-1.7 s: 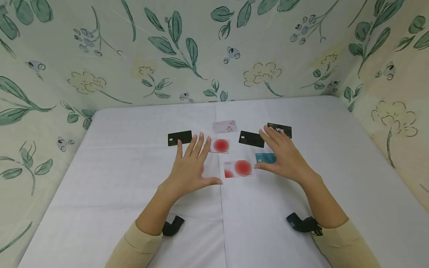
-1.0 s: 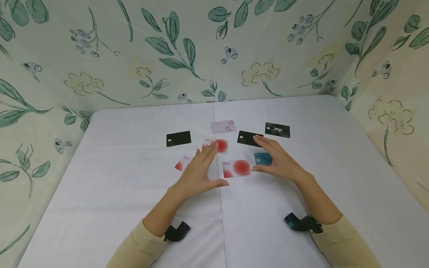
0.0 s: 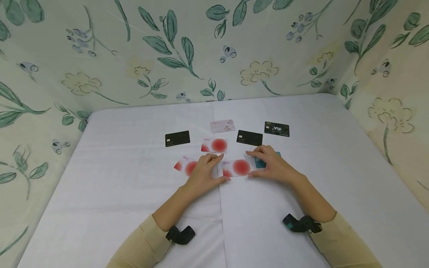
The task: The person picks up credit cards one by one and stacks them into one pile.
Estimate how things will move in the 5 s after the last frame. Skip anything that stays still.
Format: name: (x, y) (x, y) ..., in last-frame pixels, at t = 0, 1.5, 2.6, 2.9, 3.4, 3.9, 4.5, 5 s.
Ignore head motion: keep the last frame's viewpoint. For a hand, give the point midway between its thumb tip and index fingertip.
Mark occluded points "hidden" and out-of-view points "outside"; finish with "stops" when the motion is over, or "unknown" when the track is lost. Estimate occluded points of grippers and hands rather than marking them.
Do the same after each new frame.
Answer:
white card with red circles: (237, 167) (237, 168) (235, 166) (234, 169) (232, 175) (230, 180) (227, 183) (227, 185)
left hand: (229, 168) (229, 170) (228, 168) (227, 170) (226, 177) (223, 182) (220, 188) (220, 187)
right hand: (251, 165) (250, 168) (248, 166) (247, 170) (246, 176) (243, 182) (240, 186) (240, 187)

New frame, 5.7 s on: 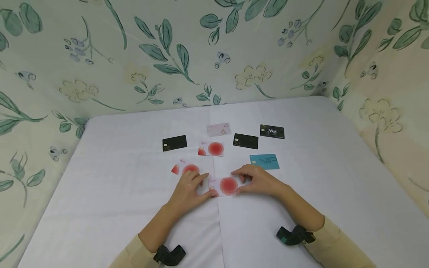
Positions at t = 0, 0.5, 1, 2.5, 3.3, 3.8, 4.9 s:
left hand: (215, 186) (208, 178) (198, 171) (185, 168) (187, 168) (183, 169) (182, 170)
right hand: (237, 185) (236, 180) (231, 173) (201, 174) (198, 175) (202, 172) (203, 169)

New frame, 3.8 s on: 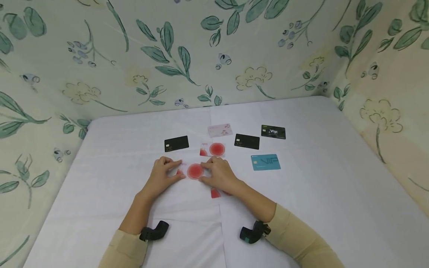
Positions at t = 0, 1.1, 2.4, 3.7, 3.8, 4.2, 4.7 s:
white card with red circles: (190, 170) (190, 172) (197, 171) (210, 174) (212, 174) (220, 178) (224, 183)
left hand: (185, 170) (184, 170) (190, 174) (203, 179) (204, 180) (212, 182) (217, 187)
right hand: (204, 172) (204, 170) (209, 171) (222, 174) (224, 175) (233, 178) (236, 184)

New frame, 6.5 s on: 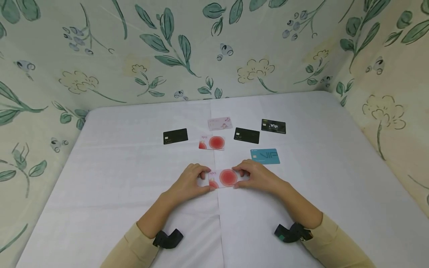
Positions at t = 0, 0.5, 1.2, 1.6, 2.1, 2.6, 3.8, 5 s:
left hand: (214, 181) (215, 180) (221, 167) (230, 161) (242, 157) (260, 156) (264, 155) (259, 157)
right hand: (237, 180) (237, 178) (243, 166) (253, 158) (264, 151) (274, 148) (281, 149) (280, 157)

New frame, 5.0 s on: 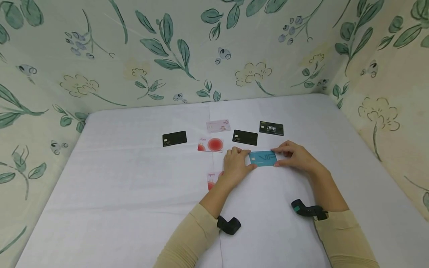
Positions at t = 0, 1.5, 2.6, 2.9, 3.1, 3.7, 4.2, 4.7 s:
blue VIP card: (263, 159) (263, 158) (250, 159) (244, 162) (242, 163) (232, 165) (224, 168) (221, 174)
left hand: (257, 158) (258, 158) (244, 160) (238, 162) (236, 163) (226, 166) (218, 171) (214, 177)
right hand: (278, 158) (273, 160) (261, 162) (255, 164) (253, 165) (244, 167) (237, 171) (235, 176)

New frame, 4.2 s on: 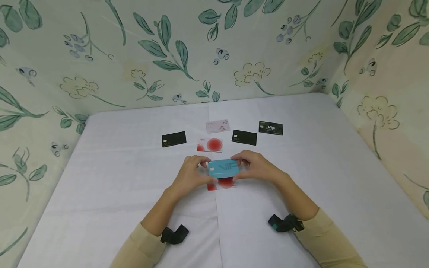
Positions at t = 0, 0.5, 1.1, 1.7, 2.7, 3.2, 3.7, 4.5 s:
blue VIP card: (223, 168) (220, 174) (221, 178) stops
left hand: (217, 172) (214, 178) (214, 183) (214, 183) (213, 183) (213, 182) (210, 168) (206, 155)
right hand: (236, 171) (234, 176) (236, 180) (235, 182) (235, 181) (234, 179) (233, 171) (230, 158)

